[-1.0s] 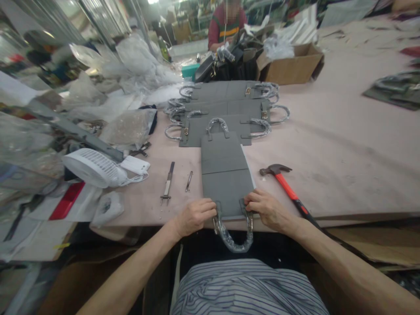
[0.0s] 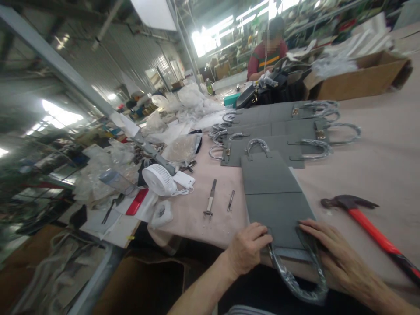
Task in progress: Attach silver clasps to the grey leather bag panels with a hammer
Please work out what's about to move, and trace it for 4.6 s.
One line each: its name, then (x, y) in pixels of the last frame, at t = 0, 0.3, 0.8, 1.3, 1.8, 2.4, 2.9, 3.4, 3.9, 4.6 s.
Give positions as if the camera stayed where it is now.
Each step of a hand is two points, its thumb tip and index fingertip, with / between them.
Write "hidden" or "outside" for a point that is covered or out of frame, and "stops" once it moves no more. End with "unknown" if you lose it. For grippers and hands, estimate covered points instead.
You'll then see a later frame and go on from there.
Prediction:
flat dark metal chisel punch: (213, 189) (213, 189) (213, 189) (216, 190) (243, 207) (263, 224) (267, 224) (270, 226) (273, 225) (274, 227)
two-pronged metal punch: (209, 207) (210, 200) (205, 203) (201, 206) stops
left hand: (263, 241)/(273, 241) (217, 205)/(213, 199) (203, 198)/(203, 196) (217, 196)/(214, 195) (245, 208)/(242, 205) (268, 231)/(268, 225) (272, 231)/(273, 227) (275, 231)/(276, 228) (274, 229)/(278, 228) (277, 231)/(280, 229)
right hand: (317, 249)/(300, 230) (318, 250)/(302, 229) (318, 249)/(300, 231) (320, 252)/(299, 232) (319, 252)/(299, 232) (318, 251)/(299, 232) (318, 251)/(299, 231) (318, 251)/(300, 232) (319, 251)/(299, 232) (344, 266)/(328, 248)

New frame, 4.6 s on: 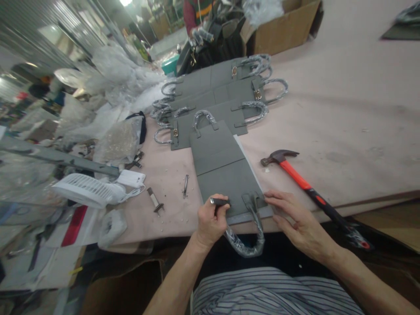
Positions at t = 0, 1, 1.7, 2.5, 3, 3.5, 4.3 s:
claw hammer with red and black handle: (310, 191) (306, 194) (318, 192) (356, 205) (314, 195) (301, 190) (301, 190)
right hand: (277, 214)/(265, 203) (303, 198)/(305, 198) (307, 194)/(308, 211) (310, 235)/(325, 240) (308, 197)/(325, 220) (250, 202)/(246, 185) (249, 203)/(243, 185)

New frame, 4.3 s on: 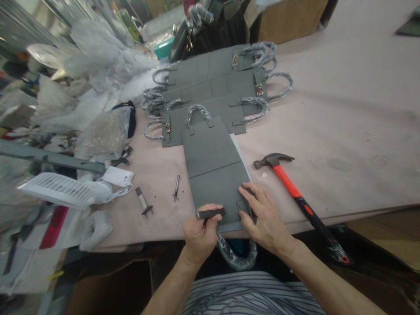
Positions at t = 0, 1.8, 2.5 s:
claw hammer with red and black handle: (298, 198) (307, 216) hidden
flat dark metal chisel punch: (211, 214) (225, 205) (228, 203)
left hand: (215, 210)/(218, 207) (228, 209)/(231, 206) (229, 207)/(231, 206)
right hand: (244, 210)/(239, 190) (294, 206)/(294, 211) unknown

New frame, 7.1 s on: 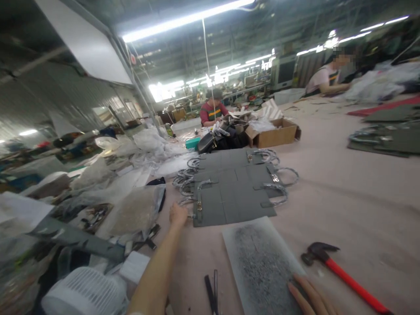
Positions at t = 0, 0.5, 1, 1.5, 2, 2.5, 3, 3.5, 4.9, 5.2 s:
grey leather bag panel with handles: (233, 201) (232, 190) (241, 246) (263, 264) stops
two-pronged metal punch: hidden (168, 311) (168, 311) (168, 311) (168, 311) (167, 307) (164, 308) outside outside outside
left hand: (185, 207)/(181, 204) (189, 171)/(186, 175) outside outside outside (173, 314)/outside (174, 314)/outside outside outside outside

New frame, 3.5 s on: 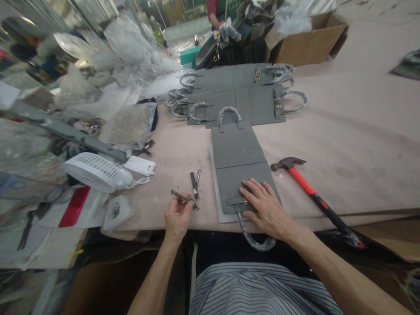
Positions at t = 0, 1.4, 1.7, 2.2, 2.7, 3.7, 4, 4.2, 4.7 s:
claw hammer with red and black handle: (313, 194) (313, 194) (313, 194) (313, 194) (311, 193) (335, 193) (300, 223) (317, 212) (311, 183)
two-pronged metal punch: (184, 199) (211, 197) (215, 198) (212, 197) (220, 197) (231, 192) (234, 194) (235, 192) (227, 198)
left hand: (192, 201)/(188, 196) (225, 196)/(224, 195) (228, 198)/(228, 196) (227, 200)/(227, 198) (229, 201)/(232, 199) (232, 203)/(236, 202) (233, 203)/(239, 202) (233, 202)/(238, 201) (232, 203)/(235, 197)
right hand: (248, 208)/(240, 191) (246, 209)/(240, 190) (245, 210)/(240, 190) (248, 211)/(243, 193) (317, 203)/(322, 191) (355, 231)/(359, 231) (313, 249)/(328, 254) (312, 229)/(328, 240) (292, 196)/(292, 186)

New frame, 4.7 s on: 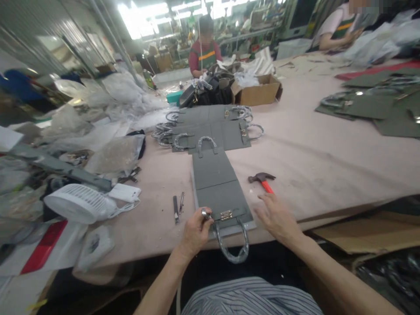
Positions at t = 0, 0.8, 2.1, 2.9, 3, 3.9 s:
claw hammer with red and black handle: (272, 194) (279, 205) (279, 205) (279, 205) (279, 205) (277, 208)
two-pronged metal punch: (207, 216) (194, 205) (232, 205) (233, 207) (235, 207) (238, 204)
left hand: (208, 219)/(211, 213) (207, 209)/(206, 207) (239, 208)/(241, 207) (240, 209)/(241, 208) (241, 210)/(242, 209) (242, 211)/(245, 208)
right hand: (256, 207)/(257, 198) (245, 216)/(245, 203) (251, 220)/(249, 205) (281, 235)/(278, 230) (283, 234)/(279, 228) (273, 208)/(273, 214)

